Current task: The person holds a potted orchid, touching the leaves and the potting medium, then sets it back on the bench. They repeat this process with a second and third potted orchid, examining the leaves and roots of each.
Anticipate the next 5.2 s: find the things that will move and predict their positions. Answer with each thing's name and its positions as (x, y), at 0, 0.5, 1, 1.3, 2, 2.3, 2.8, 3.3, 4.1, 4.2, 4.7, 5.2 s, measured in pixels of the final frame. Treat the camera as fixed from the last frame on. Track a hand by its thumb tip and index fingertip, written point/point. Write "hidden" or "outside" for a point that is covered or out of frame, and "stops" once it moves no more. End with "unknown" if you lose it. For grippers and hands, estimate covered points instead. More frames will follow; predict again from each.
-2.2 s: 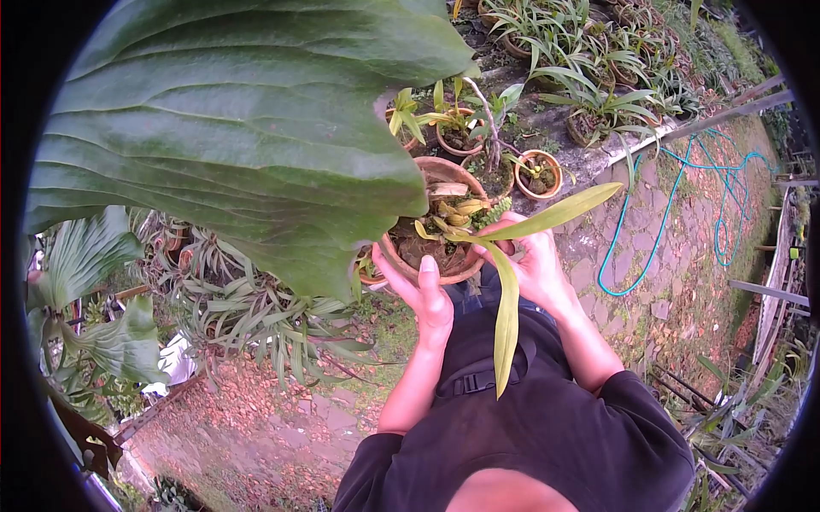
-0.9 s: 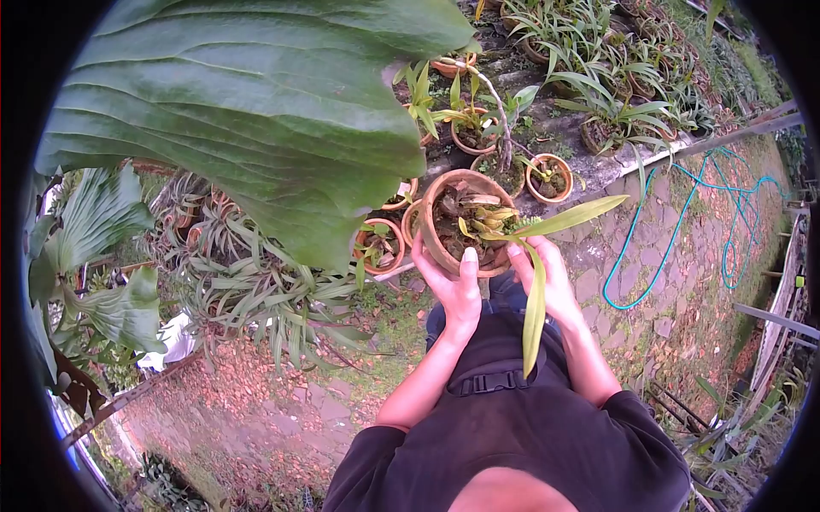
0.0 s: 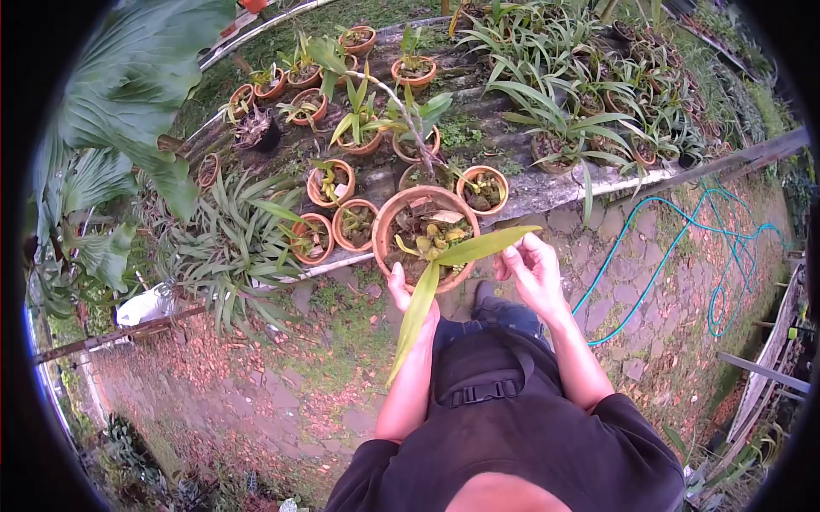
terracotta pot with orchid with two long yellow-green leaves: (425, 238) (433, 253) (397, 191) (384, 170) (289, 160) (284, 157) (303, 151) (303, 160) (306, 142) stops
left hand: (387, 267)/(397, 242) (397, 279)/(405, 258) (353, 203)/(363, 191) (336, 178)/(348, 169) (273, 173)/(283, 165) (268, 165)/(278, 162) (294, 145)/(294, 146) (288, 164)/(293, 162) (343, 162)/(342, 166) (346, 169)/(345, 172) (397, 167)/(401, 176) (431, 198)/(429, 198)
right hand: (502, 248)/(496, 255) (494, 239)/(485, 226) (420, 166)/(420, 163) (406, 153)/(404, 148) (412, 179)/(399, 184) (396, 170)/(387, 175) (395, 169)/(392, 181) (441, 65)/(442, 74) (432, 60)/(436, 61) (434, 55)/(437, 59) (452, 83)/(456, 78) (424, 76)/(426, 75)

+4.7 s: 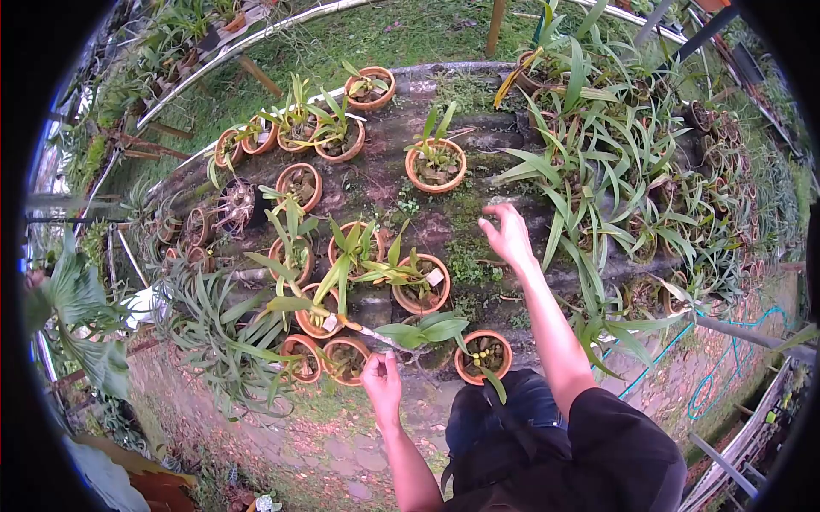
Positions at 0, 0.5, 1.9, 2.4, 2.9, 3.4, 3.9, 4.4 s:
terracotta pot with green-leaved orchid and white tag: (436, 165) (434, 165) (623, 461) (692, 453) (733, 412) (750, 386) (767, 384) (773, 354)
left hand: (388, 354)/(391, 366) (422, 378)/(420, 374) (624, 452)/(627, 432) (690, 427)/(687, 420) (742, 396)/(738, 388) (757, 371)/(754, 364) (769, 367)/(765, 360) (778, 341)/(774, 334)
right hand: (480, 222)/(488, 210) (448, 173)/(452, 164) (628, 485)/(647, 473) (692, 467)/(699, 463) (735, 435)/(736, 433) (756, 407)/(755, 406) (767, 391)/(767, 389) (781, 373)/(785, 370)

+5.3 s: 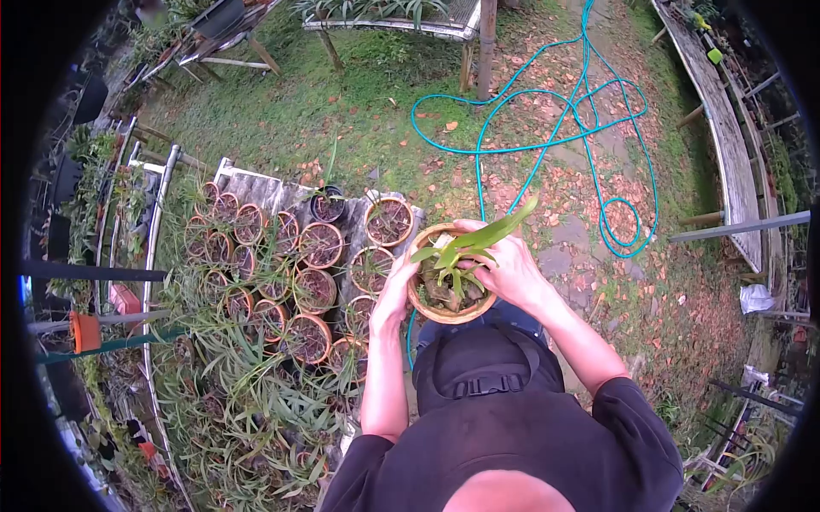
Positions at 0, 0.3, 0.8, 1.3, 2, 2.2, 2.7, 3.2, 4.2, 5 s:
terracotta pot with green-leaved orchid and white tag: (452, 274) (456, 210) (456, 140) (398, 86) (356, 49) (348, 47) (306, 42) (252, 81) (228, 108) (201, 98)
left hand: (414, 258)/(421, 243) (419, 200)/(424, 195) (418, 141)/(423, 143) (355, 88)/(363, 88) (324, 58)/(333, 65) (316, 49)/(323, 57) (287, 45)/(287, 58) (230, 97)/(238, 102) (215, 132)/(217, 122) (197, 121)/(200, 125)
right hand: (469, 266)/(459, 246) (476, 199)/(464, 184) (472, 123)/(461, 114) (442, 31)/(440, 26) (369, 32)/(358, 33) (357, 16)/(353, 14) (317, 38)/(314, 37) (259, 46)/(260, 46) (213, 75)/(212, 73) (197, 84)/(194, 83)

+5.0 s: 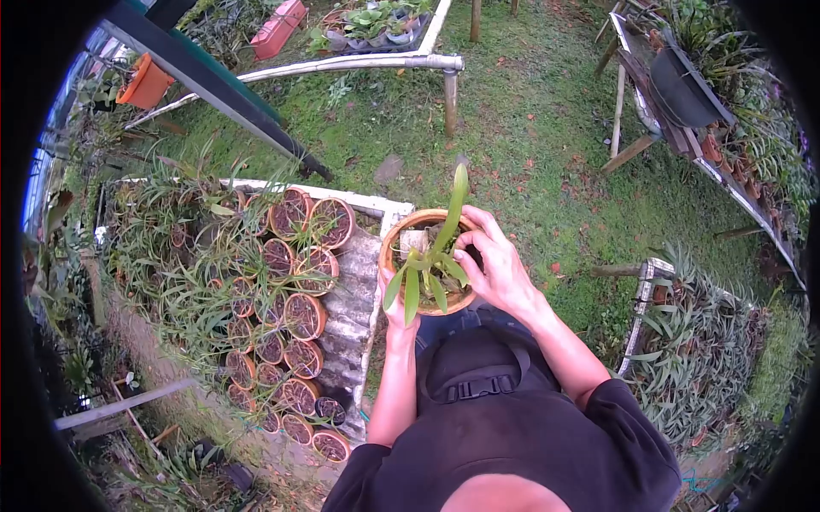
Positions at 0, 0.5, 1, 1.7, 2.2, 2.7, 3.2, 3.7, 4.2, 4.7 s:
terracotta pot with green-leaved orchid and white tag: (430, 262) (403, 181) (389, 132) (399, 100) (412, 60) (388, 58) (345, 63) (325, 73) (302, 61) (292, 65)
left hand: (377, 271)/(393, 246) (354, 196)/(378, 182) (352, 140)/(365, 137) (357, 107)/(359, 109) (378, 71)/(380, 77) (354, 61)/(361, 70) (313, 63)/(324, 64) (292, 83)/(304, 86) (279, 68)/(285, 88) (266, 75)/(276, 80)
right hand: (458, 254)/(464, 243) (430, 167)/(418, 151) (412, 110)/(398, 104) (445, 33)/(443, 28) (419, 39)/(404, 29) (394, 41)/(386, 40) (359, 36)/(354, 32) (332, 42)/(330, 40) (311, 51)/(310, 49) (307, 40)/(309, 40)

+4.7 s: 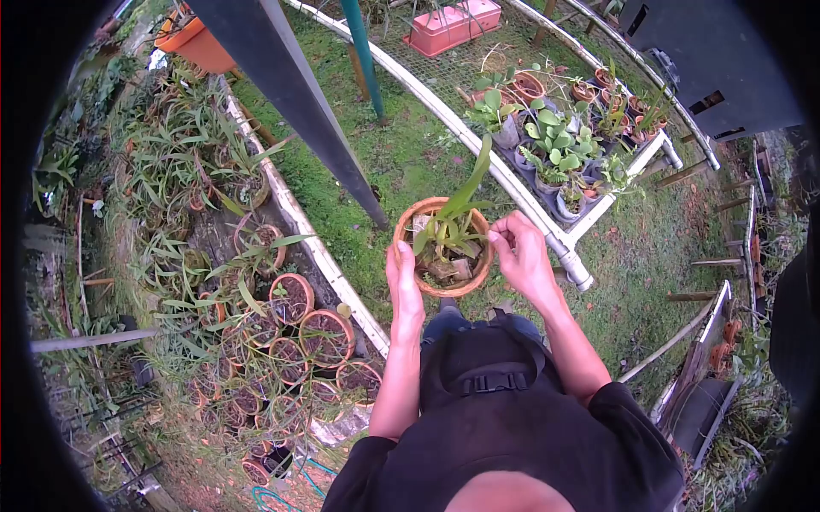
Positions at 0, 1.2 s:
right hand: (493, 237)/(495, 234) (446, 281)/(443, 277)

